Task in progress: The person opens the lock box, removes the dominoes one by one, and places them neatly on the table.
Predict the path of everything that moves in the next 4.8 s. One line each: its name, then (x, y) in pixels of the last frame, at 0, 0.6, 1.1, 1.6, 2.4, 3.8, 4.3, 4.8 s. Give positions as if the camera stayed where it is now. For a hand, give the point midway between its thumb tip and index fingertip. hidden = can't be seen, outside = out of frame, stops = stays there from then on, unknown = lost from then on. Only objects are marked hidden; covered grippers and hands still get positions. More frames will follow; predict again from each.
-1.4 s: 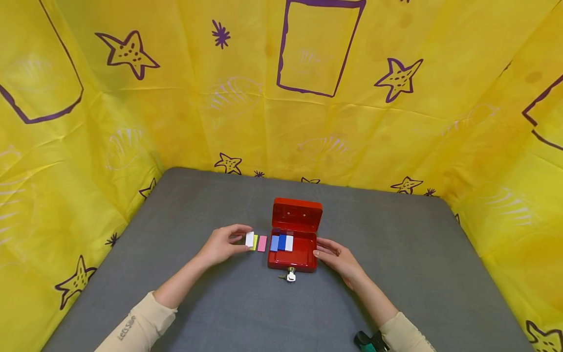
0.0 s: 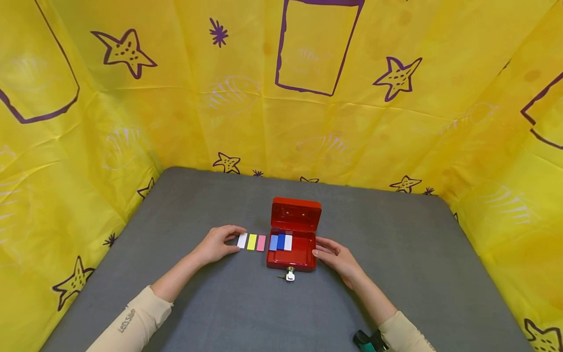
left hand: (238, 243) (239, 243) (239, 243) (239, 241) (243, 234) (277, 237) (286, 241) (289, 245)

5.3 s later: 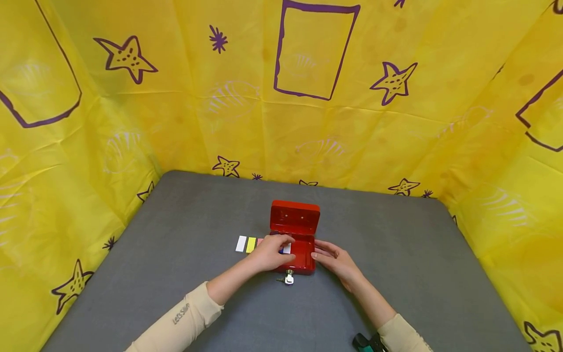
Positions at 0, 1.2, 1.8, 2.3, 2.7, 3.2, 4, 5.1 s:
white domino: (288, 247) (291, 249) (295, 250) (301, 252) (304, 254) stops
left hand: (292, 252) (293, 252) (297, 253) (302, 256) (305, 258) stops

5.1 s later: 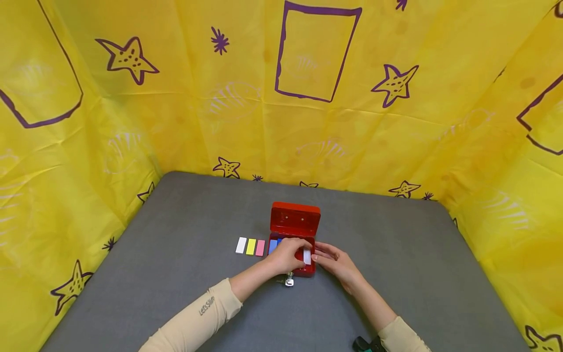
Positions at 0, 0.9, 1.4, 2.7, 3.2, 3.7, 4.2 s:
white domino: (307, 256) (306, 254) (305, 250) (286, 241) (274, 243) (260, 243) (247, 241)
left hand: (307, 258) (305, 256) (304, 251) (282, 244) (271, 245) (257, 245) (243, 244)

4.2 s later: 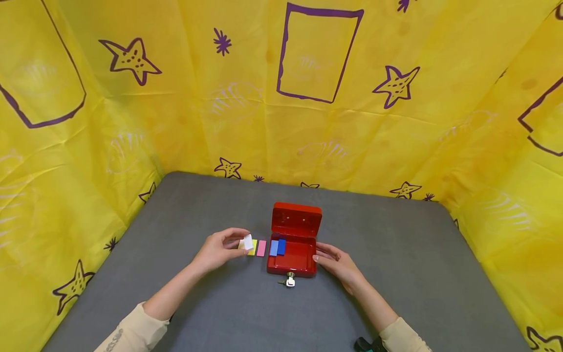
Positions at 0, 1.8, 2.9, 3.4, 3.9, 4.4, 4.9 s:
white domino: (248, 242) (229, 244) stops
left hand: (244, 245) (225, 247) (228, 247) (229, 245) (229, 245) (229, 245) (228, 239)

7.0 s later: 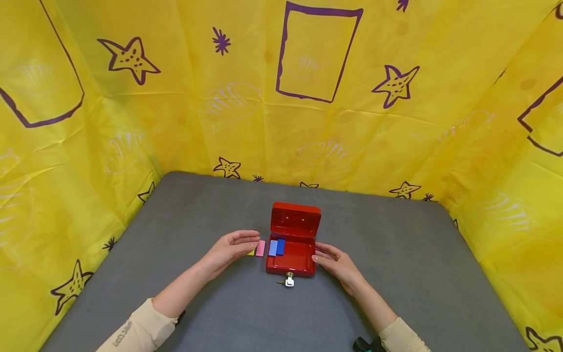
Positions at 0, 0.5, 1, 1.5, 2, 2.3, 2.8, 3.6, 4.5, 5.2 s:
dark blue domino: (281, 247) (281, 247) (281, 247) (281, 247) (281, 247) (281, 247) hidden hidden (291, 247) (293, 248)
left hand: (253, 241) (263, 242) (273, 241) (282, 244) (287, 247) (288, 248) (291, 252) (296, 258) (295, 247) unknown

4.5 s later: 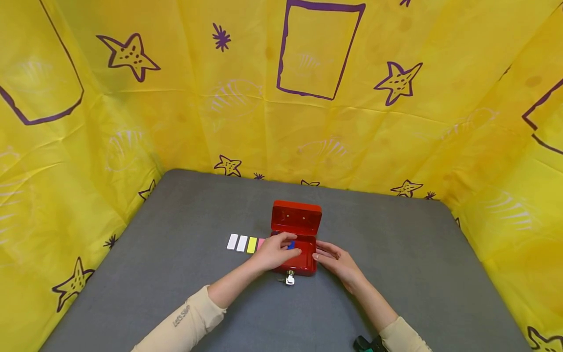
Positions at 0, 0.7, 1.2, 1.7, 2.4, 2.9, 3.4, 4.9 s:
dark blue domino: (291, 245) (294, 247) (296, 248) (301, 250) (303, 255) (308, 257) stops

